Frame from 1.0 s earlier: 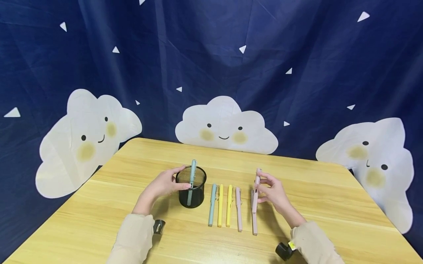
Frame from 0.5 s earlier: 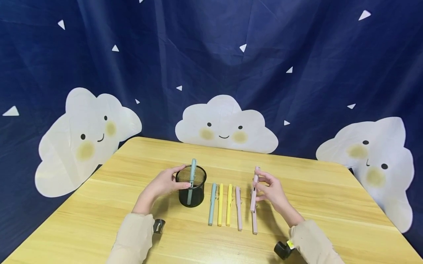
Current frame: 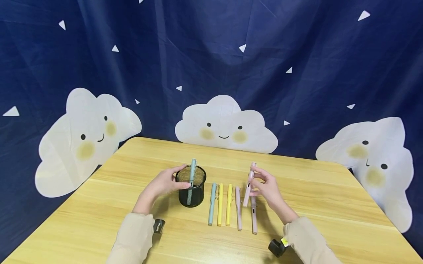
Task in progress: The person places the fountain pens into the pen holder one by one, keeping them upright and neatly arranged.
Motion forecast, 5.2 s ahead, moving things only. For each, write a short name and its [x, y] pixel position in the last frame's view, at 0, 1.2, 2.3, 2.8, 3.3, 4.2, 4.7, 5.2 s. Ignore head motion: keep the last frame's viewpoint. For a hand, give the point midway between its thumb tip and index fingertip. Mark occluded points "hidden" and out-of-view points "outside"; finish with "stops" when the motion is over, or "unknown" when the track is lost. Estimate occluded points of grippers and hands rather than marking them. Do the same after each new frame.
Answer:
pale pink fountain pen: [250, 185] [230, 176] [218, 164] [211, 167] [206, 170] [198, 180] [194, 180] [194, 180]
right hand: [249, 174] [234, 166] [223, 157] [214, 159] [206, 165] [199, 173] [202, 174] [211, 178]

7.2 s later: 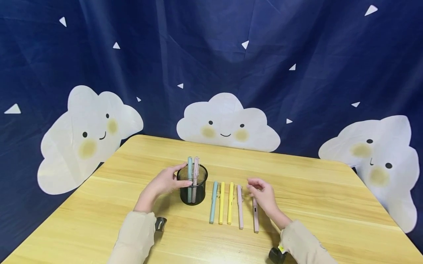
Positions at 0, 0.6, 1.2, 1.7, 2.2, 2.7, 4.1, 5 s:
right hand: [247, 185] [253, 187] [255, 190] [253, 193] stops

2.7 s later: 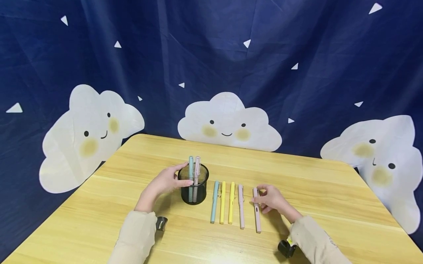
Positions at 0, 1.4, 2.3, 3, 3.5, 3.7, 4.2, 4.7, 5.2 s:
pale pink fountain pen: [257, 210] [259, 209] [258, 207] [259, 203] [258, 200] [257, 199] [250, 194] [244, 189] [239, 185]
right hand: [254, 195] [254, 197] [254, 194] [253, 190] [253, 186] [252, 185] [245, 180] [242, 176] [240, 170]

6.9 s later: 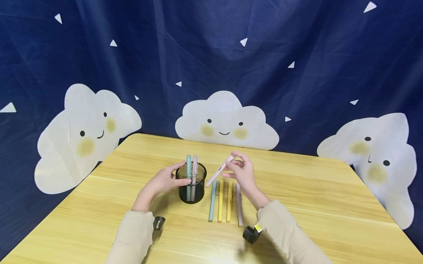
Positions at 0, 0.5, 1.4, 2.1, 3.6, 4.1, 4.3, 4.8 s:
pale pink fountain pen: [220, 171] [215, 168] [209, 163] [209, 165] [198, 178] stops
right hand: [227, 158] [224, 157] [218, 156] [212, 158] [199, 170] [193, 173] [192, 175] [195, 173]

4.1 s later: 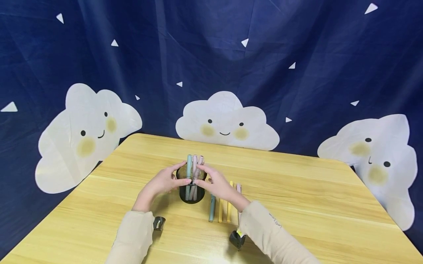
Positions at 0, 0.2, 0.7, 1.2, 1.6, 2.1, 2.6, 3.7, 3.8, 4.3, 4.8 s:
right hand: [194, 173] [192, 175] [196, 173] [202, 173] [210, 175] [219, 178] [225, 180] [236, 185] [237, 185] [238, 187] [239, 190]

